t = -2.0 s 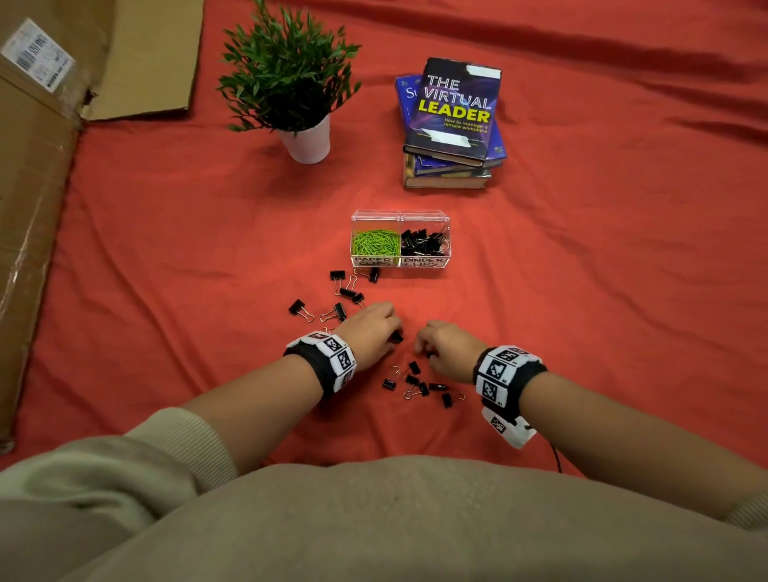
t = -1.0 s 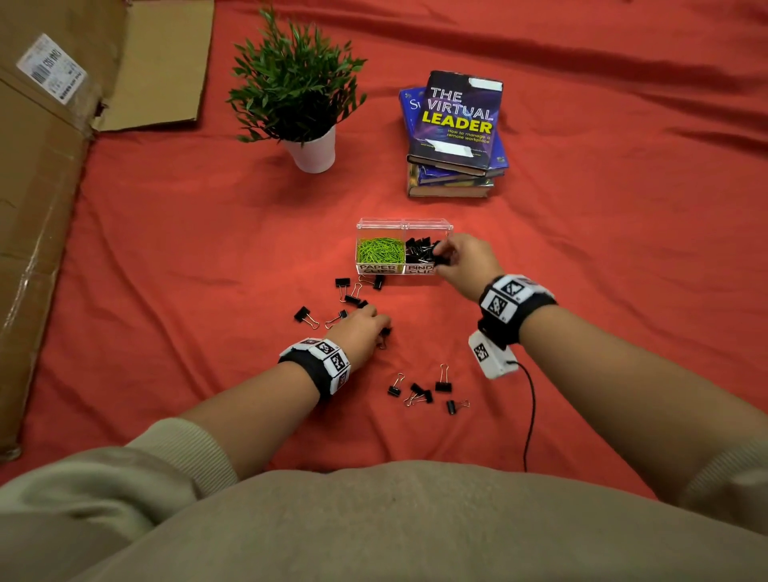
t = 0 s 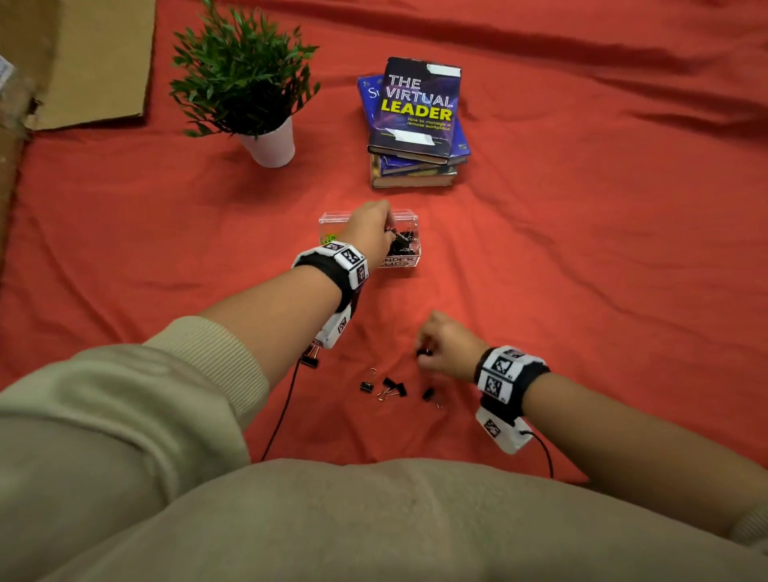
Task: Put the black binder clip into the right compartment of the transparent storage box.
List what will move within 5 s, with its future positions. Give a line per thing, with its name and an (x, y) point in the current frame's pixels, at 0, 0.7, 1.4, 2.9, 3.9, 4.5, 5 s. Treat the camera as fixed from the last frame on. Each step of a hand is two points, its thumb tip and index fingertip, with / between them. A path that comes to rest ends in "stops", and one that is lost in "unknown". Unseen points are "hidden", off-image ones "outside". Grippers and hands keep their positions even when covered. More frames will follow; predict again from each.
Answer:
black binder clip: (366, 386) (366, 386) (378, 378) (364, 240) hidden hidden hidden
black binder clip: (346, 277) (346, 277) (346, 277) hidden hidden (346, 310) (359, 312)
left hand: (389, 233)/(389, 226) (374, 370)/(369, 357) (382, 386)/(387, 356) (368, 247)/(367, 235) (285, 330)/(282, 305) (289, 312)/(289, 298) (314, 297)/(308, 295)
right hand: (422, 357)/(419, 350) (402, 293)/(396, 286) (403, 396)/(401, 379) (401, 251)/(398, 249) (339, 309)/(334, 293) (342, 324)/(340, 305) (355, 324)/(355, 322)

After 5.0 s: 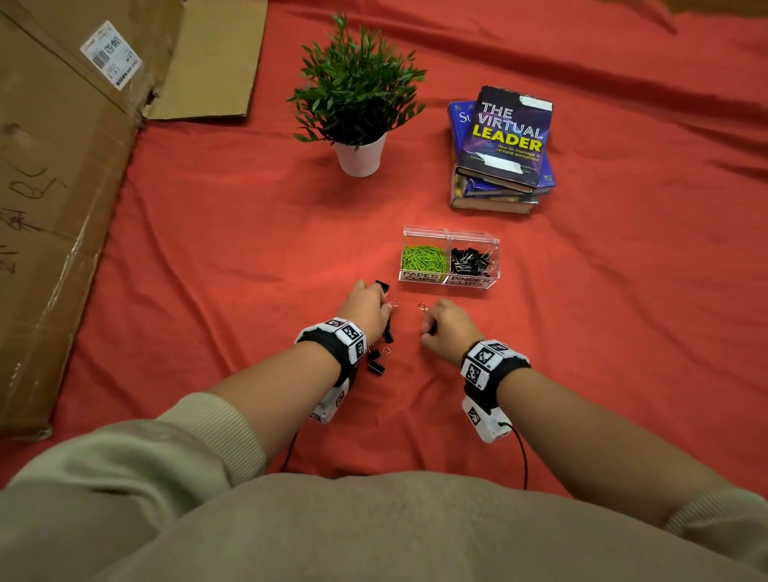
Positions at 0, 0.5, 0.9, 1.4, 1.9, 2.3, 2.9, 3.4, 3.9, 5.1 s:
black binder clip: (431, 325) (460, 254) hidden hidden hidden hidden hidden hidden hidden hidden
black binder clip: (382, 286) (381, 308) (361, 290) (368, 301) (370, 299) (372, 304) (377, 304) (377, 302) (369, 268) hidden
black binder clip: (388, 337) (388, 337) (388, 337) (388, 337) (388, 337) (388, 337) (388, 337) (388, 337) (388, 337) (374, 314)
black binder clip: (374, 354) (374, 354) (374, 354) (374, 354) (374, 354) (411, 316) (468, 258) hidden hidden hidden
black binder clip: (376, 368) (376, 368) (376, 368) (376, 368) (376, 368) (376, 368) (376, 368) (384, 342) (393, 317) (440, 361)
left hand: (389, 305)/(382, 302) (373, 308)/(374, 305) (351, 292)/(352, 286) (353, 298)/(363, 293) (356, 306)/(370, 283) (355, 309)/(358, 304) (379, 309)/(379, 304) (364, 303)/(366, 300) (369, 255)/(370, 251) (378, 323)/(376, 312)
right hand: (427, 336)/(426, 335) (459, 260)/(457, 254) (387, 337)/(382, 326) (458, 277)/(453, 273) (385, 352)/(373, 338) (389, 361)/(383, 356) (473, 269)/(468, 264) (429, 339)/(417, 332) (396, 324)/(395, 315) (439, 345)/(433, 338)

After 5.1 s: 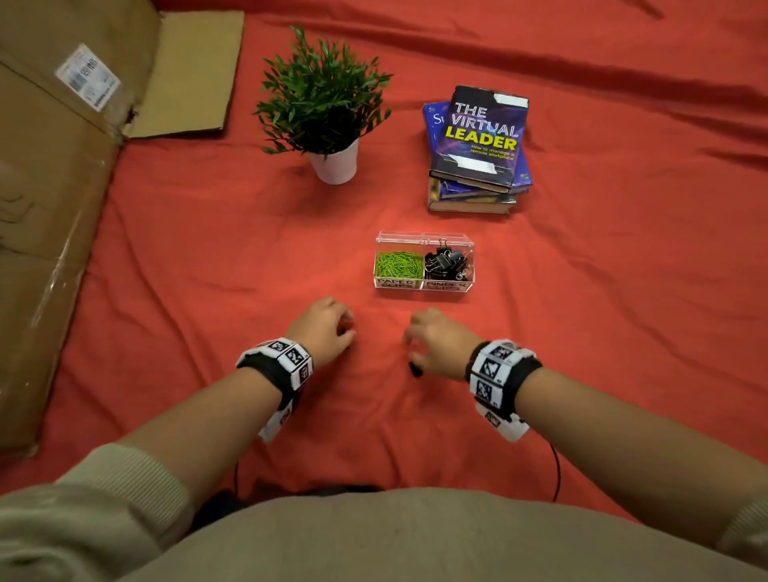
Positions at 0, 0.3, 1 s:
black binder clip: (344, 324) (352, 331) (442, 254)
black binder clip: (415, 368) (422, 365) (466, 266)
left hand: (353, 332)/(351, 321) (359, 337)/(357, 328) (441, 255)/(442, 244)
right hand: (413, 353)/(408, 345) (421, 371)/(415, 364) (468, 272)/(468, 266)

